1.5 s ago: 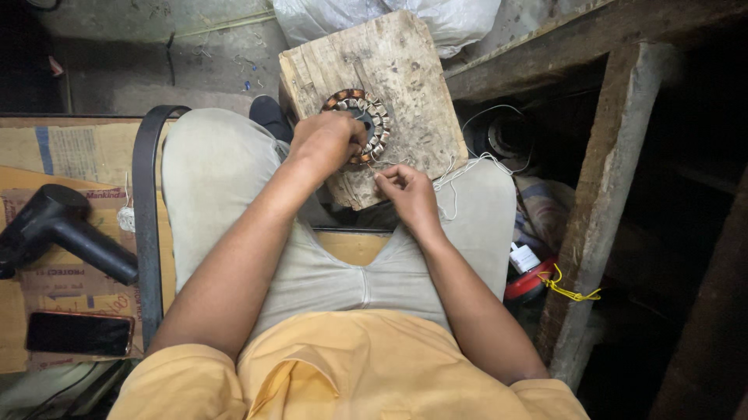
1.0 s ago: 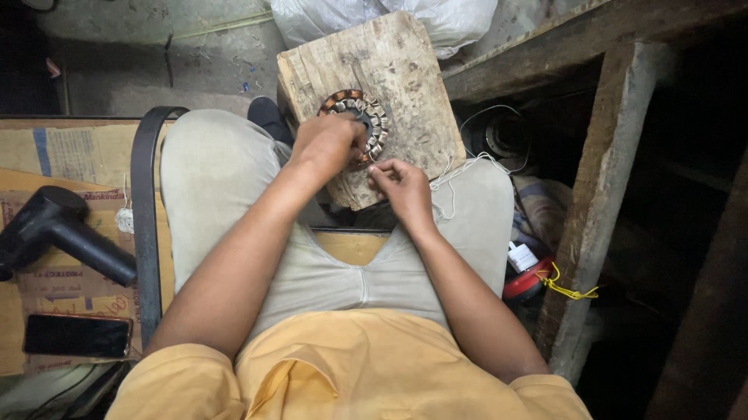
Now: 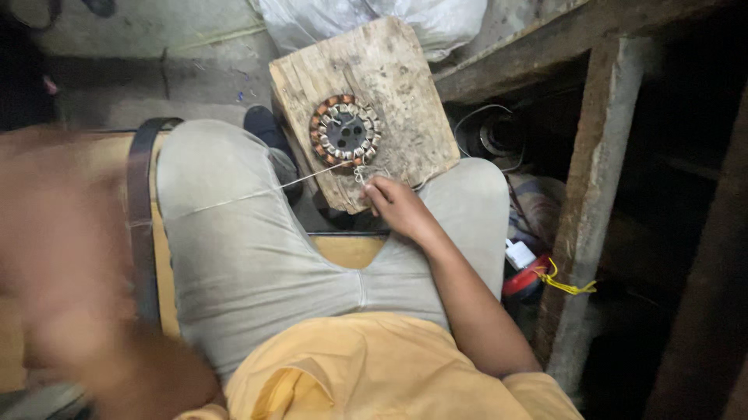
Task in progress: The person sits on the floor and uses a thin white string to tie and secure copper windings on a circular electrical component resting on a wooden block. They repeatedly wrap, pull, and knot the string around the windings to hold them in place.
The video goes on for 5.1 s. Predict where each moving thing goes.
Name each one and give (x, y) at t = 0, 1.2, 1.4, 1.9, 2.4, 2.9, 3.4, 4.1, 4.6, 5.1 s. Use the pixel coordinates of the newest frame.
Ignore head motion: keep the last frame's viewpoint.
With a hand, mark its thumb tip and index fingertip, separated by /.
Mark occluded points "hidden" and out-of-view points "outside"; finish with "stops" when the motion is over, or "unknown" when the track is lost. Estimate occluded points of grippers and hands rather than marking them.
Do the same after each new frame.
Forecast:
thin white string: (298, 181) (367, 177) (262, 173) (365, 188) (365, 186) (338, 225) (366, 181) (382, 197) (372, 210) (346, 238)
left hand: (160, 155)/(130, 151) (297, 70)/(312, 92) (149, 138)/(173, 141) (353, 178)/(325, 144) (313, 182)/(321, 202) (338, 187)/(298, 175) (357, 168)/(350, 168) (398, 282)/(384, 274) (377, 274)/(369, 266) (353, 165)/(355, 156)
right hand: (368, 188)/(366, 196) (366, 201)/(379, 200) (370, 187)/(373, 188) (376, 224)/(382, 233) (364, 223)/(368, 221) (373, 200)/(375, 192) (375, 202)/(374, 191) (383, 174)/(382, 159) (372, 194)/(364, 185) (382, 194)/(366, 181)

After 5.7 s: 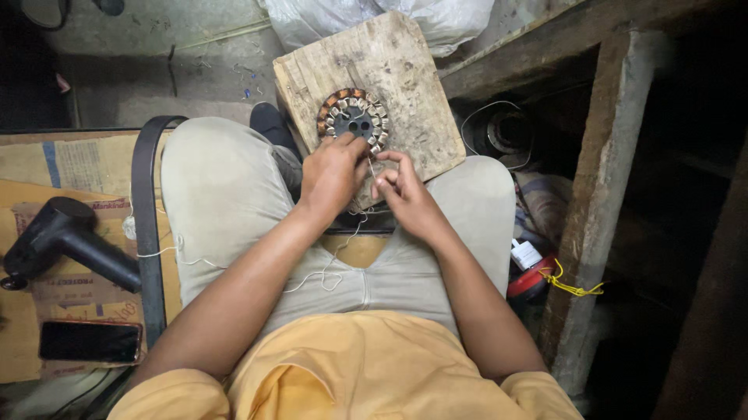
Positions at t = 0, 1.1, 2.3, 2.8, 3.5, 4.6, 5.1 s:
thin white string: (351, 236) (353, 240) (386, 253) (402, 224) (388, 226) (461, 201) (463, 202)
left hand: (364, 163)/(362, 151) (365, 169)/(374, 161) (356, 176)/(370, 168) (360, 180)/(370, 172) (335, 253)/(323, 255) (349, 166)/(344, 169) (356, 164)/(347, 165)
right hand: (378, 180)/(377, 157) (399, 193)/(407, 186) (467, 253)/(464, 247) (498, 200)/(506, 187) (434, 234)/(427, 225) (380, 182)/(380, 181) (383, 184)/(384, 184)

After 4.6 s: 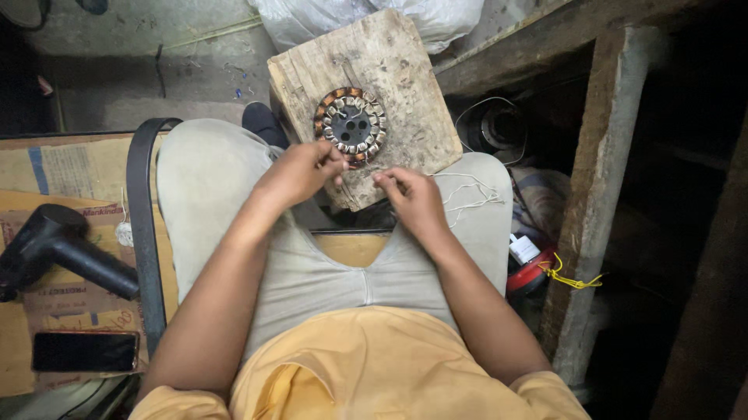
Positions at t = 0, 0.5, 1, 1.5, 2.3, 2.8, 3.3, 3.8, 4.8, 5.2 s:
thin white string: (458, 196) (461, 197) (460, 199) (457, 196) (457, 196) (457, 196) (457, 196) (458, 196) (455, 200) (448, 208)
left hand: (347, 163)/(342, 167) (353, 162)/(345, 163) (354, 157)/(344, 155) (349, 147)/(340, 148) (348, 150)/(342, 148) (349, 152)/(342, 149) (349, 151)/(343, 149) (350, 157)/(347, 148) (357, 156)/(361, 147) (333, 97)/(331, 98)
right hand: (378, 179)/(377, 178) (381, 180)/(382, 181) (370, 188)/(375, 185) (385, 187)/(380, 196) (383, 188)/(380, 195) (384, 189)/(380, 196) (383, 188)/(379, 195) (375, 186)/(375, 188) (366, 177)/(365, 180) (361, 188)/(365, 182)

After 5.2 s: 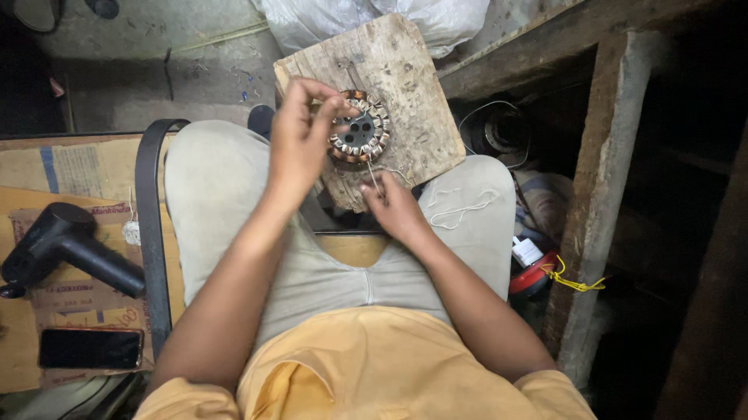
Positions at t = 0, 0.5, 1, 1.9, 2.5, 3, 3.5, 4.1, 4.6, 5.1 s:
thin white string: (450, 208) (361, 178) (361, 240) (410, 240) (366, 242) (377, 226) (364, 234) stops
left hand: (338, 96)/(335, 97) (325, 204)/(329, 203) (309, 213)/(333, 240) (419, 310)/(426, 310) (382, 203)/(382, 214) (364, 268)/(362, 263) (360, 162)/(364, 143) (365, 161)/(363, 147) (370, 164)/(369, 140) (368, 162)/(368, 151)
right hand: (363, 188)/(367, 181) (364, 194)/(363, 180) (387, 192)/(373, 172) (362, 171)/(363, 182) (415, 304)/(398, 285) (381, 168)/(372, 178) (384, 156)/(379, 168) (382, 163)/(377, 174) (378, 168)/(374, 178) (382, 166)/(378, 181)

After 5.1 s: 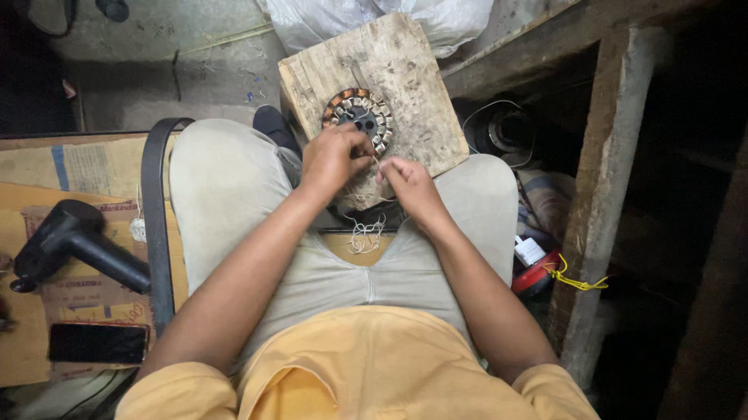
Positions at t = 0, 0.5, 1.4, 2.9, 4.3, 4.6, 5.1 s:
thin white string: (365, 236) (364, 235) (369, 233) (411, 147) (436, 119) (441, 102) (432, 123)
right hand: (382, 167)/(379, 182) (375, 189)/(381, 194) (465, 199)/(456, 209) (425, 155)/(417, 134) (483, 27)/(464, 17) (439, 146)/(454, 128) (423, 154)/(427, 154)

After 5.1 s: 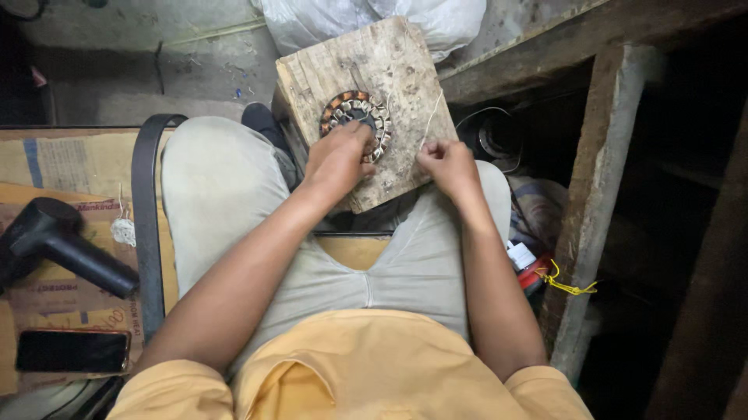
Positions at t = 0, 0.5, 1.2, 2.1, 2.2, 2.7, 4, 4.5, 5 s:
thin white string: (429, 123) (432, 141) (393, 151) (446, 152) (444, 150) (445, 152) stops
left hand: (372, 170)/(371, 141) (382, 169)/(389, 182) (367, 156)/(367, 163) (357, 145)/(365, 134) (361, 162)/(363, 142) (376, 161)/(380, 156) (351, 148)/(356, 143) stops
right hand: (420, 152)/(423, 153) (506, 93)/(504, 90) (418, 132)/(425, 149) (400, 168)/(390, 183) (401, 184)/(392, 188) (411, 170)/(406, 169) (371, 177)/(373, 180) (369, 174)/(373, 173) (365, 169)/(365, 170)

